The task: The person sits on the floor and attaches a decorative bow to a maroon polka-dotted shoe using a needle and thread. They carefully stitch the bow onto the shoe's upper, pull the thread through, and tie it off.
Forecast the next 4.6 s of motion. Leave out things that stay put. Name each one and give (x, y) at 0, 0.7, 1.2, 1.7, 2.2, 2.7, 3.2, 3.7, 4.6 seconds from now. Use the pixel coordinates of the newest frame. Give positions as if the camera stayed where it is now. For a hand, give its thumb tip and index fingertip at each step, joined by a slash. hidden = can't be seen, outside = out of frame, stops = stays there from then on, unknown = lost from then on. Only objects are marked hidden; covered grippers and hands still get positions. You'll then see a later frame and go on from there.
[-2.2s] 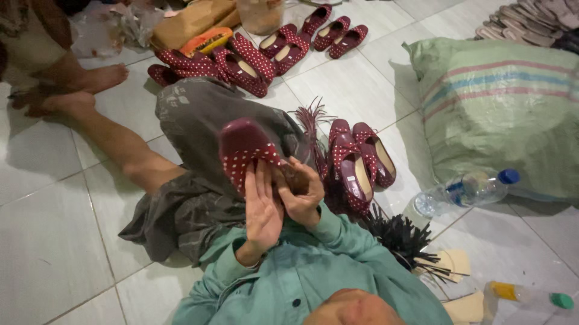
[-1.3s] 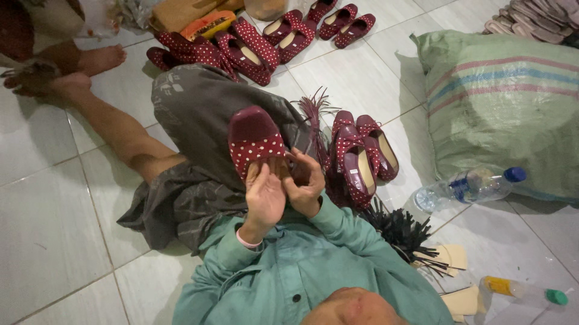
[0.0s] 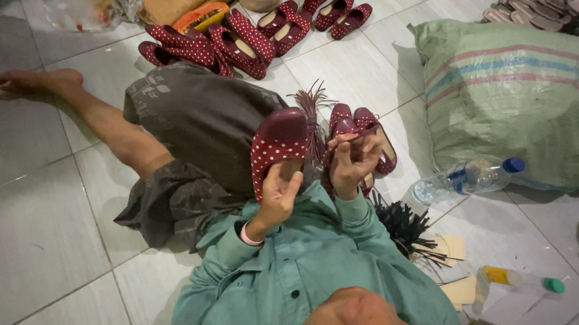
maroon polka-dot shoe: (280, 153) (275, 154) (282, 150) (279, 147) (278, 144) (276, 137) (277, 144) (249, 148) (270, 143)
thin maroon cord: (339, 142) (299, 162) (302, 165) (313, 177) (316, 181) (379, 143) (339, 166) (348, 165) (315, 161)
left hand: (296, 177)/(295, 162) (289, 168)/(284, 163) (288, 165)/(289, 158) (289, 161)/(286, 151) (286, 157)/(283, 148) (289, 161)/(282, 140) (284, 157)/(290, 147) (263, 164)/(272, 171) (276, 156)/(286, 150)
right hand: (347, 142)/(362, 144) (305, 160)/(328, 150) (305, 172)/(313, 166) (354, 212)/(336, 193) (355, 224)/(349, 205) (393, 127)/(408, 107) (297, 148)/(326, 131) (322, 137)/(328, 130) (285, 148)/(287, 141)

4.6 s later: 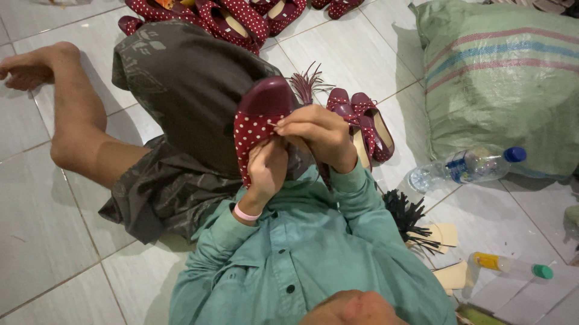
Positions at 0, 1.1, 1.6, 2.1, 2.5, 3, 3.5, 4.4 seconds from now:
maroon polka-dot shoe: (263, 128) (269, 126) (267, 128) (266, 129) (262, 129) (268, 127) (267, 128) (248, 138)
thin maroon cord: (312, 149) (308, 155) (302, 154) (307, 151) (312, 150) (305, 153) (293, 157) (296, 116)
left hand: (270, 142)/(280, 136) (283, 135)/(283, 130) (282, 132)/(285, 124) (288, 140)/(292, 137) (269, 134)/(283, 132) (285, 133)/(294, 142) (285, 131)/(293, 131) (273, 149)/(263, 130)
right hand: (281, 135)/(283, 128) (288, 126)/(300, 127) (286, 127)/(282, 120) (293, 125)/(305, 122) (281, 122)/(292, 118) (287, 126)/(288, 119) (285, 126)/(280, 120) (250, 111)/(256, 106)

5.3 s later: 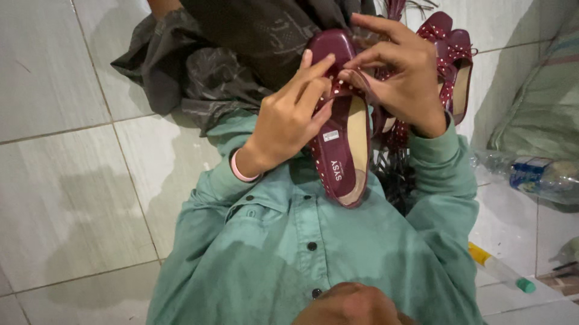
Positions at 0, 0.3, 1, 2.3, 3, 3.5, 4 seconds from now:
maroon polka-dot shoe: (338, 122) (340, 119) (349, 117) (338, 118) (335, 118) (335, 117) (342, 156)
thin maroon cord: (369, 90) (380, 86) (386, 85) (348, 96) (342, 97) (362, 103) (385, 151)
left hand: (328, 99)/(326, 90) (328, 90)/(335, 81) (345, 94)/(353, 79) (332, 91)/(332, 80) (329, 90)/(331, 78) (323, 95)/(331, 73) (338, 110)/(336, 98)
right hand: (342, 71)/(349, 56) (350, 76)/(356, 60) (350, 62)/(357, 41) (350, 85)/(346, 63) (349, 77)/(342, 61) (348, 78)/(344, 60) (358, 111)/(345, 68)

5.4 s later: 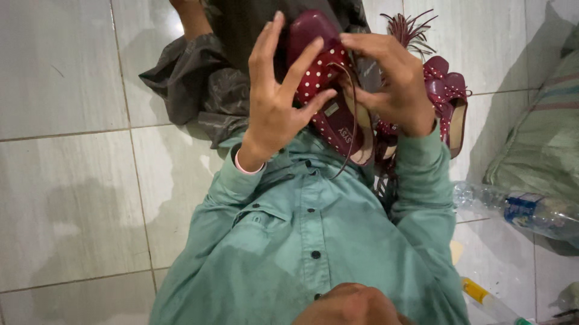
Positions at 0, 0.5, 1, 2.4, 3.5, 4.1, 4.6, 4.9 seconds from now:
maroon polka-dot shoe: (330, 92) (330, 80) (328, 75) (327, 74) (322, 71) stops
thin maroon cord: (353, 113) (334, 95) (306, 86) (316, 74) (299, 86) (300, 94) (304, 101) (309, 84)
left hand: (329, 88)/(319, 41) (319, 68)/(345, 48) (320, 49)/(321, 37) (318, 60)/(325, 36) (315, 58)/(308, 49) (316, 59)/(306, 51) (315, 74)/(318, 56) (308, 82)/(317, 63)
right hand: (346, 81)/(353, 47) (337, 111)/(338, 83) (331, 86)/(328, 78) (327, 83)/(327, 74) (320, 86)/(316, 89) (322, 79)/(320, 74) stops

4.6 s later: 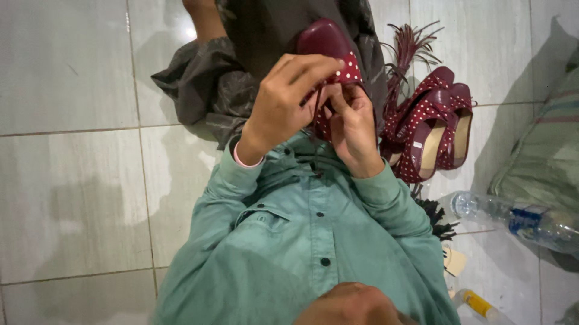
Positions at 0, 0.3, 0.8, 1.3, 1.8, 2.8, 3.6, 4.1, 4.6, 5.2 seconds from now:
maroon polka-dot shoe: (337, 79) (335, 82) (338, 86) (339, 97) (336, 104) (338, 97) (356, 102) (352, 120) (352, 122) (367, 126)
thin maroon cord: (317, 108) (322, 92) (332, 108) (323, 98) (296, 106) (369, 54) (395, 84) (399, 120) (404, 122) (408, 103)
left hand: (329, 83)/(334, 66) (322, 91)/(332, 73) (331, 76)/(329, 64) (338, 82)/(333, 68) (332, 54)/(323, 40) (335, 80)/(348, 61) (361, 58)/(356, 56) (362, 83)/(355, 73) (351, 79)/(360, 64) (364, 84)/(380, 70)
right hand: (337, 86)/(334, 79) (336, 90)/(333, 81) (328, 122)/(335, 86) (362, 105)/(366, 97) (344, 94)/(347, 86) (381, 79)/(383, 62) (362, 69)/(369, 29) (363, 96)/(363, 66) (370, 101)/(361, 70) (430, 98)/(396, 82)

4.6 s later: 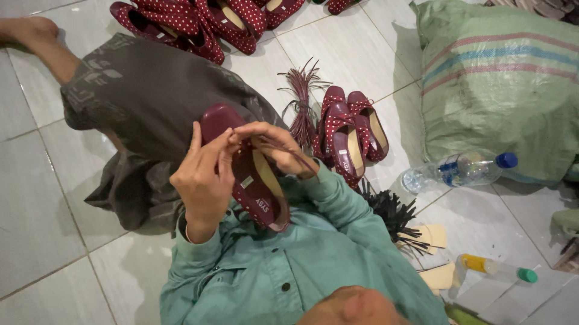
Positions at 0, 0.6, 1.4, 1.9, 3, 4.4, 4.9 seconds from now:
maroon polka-dot shoe: (248, 167) (254, 166) (240, 174) (239, 175) (244, 169) stops
thin maroon cord: (285, 150) (270, 138) (288, 170) (296, 163) (254, 159) stops
left hand: (227, 140)/(225, 128) (236, 139)/(239, 126) (241, 151)/(236, 148) (241, 151)/(236, 145) (236, 140)/(233, 137) (235, 140)/(234, 136) (231, 142)/(231, 138)
right hand: (257, 146)/(237, 130) (280, 129)/(255, 129) (324, 196)/(299, 157) (343, 196)/(338, 191) (248, 165)/(235, 157) (245, 162)/(235, 151) (247, 161)/(233, 153)

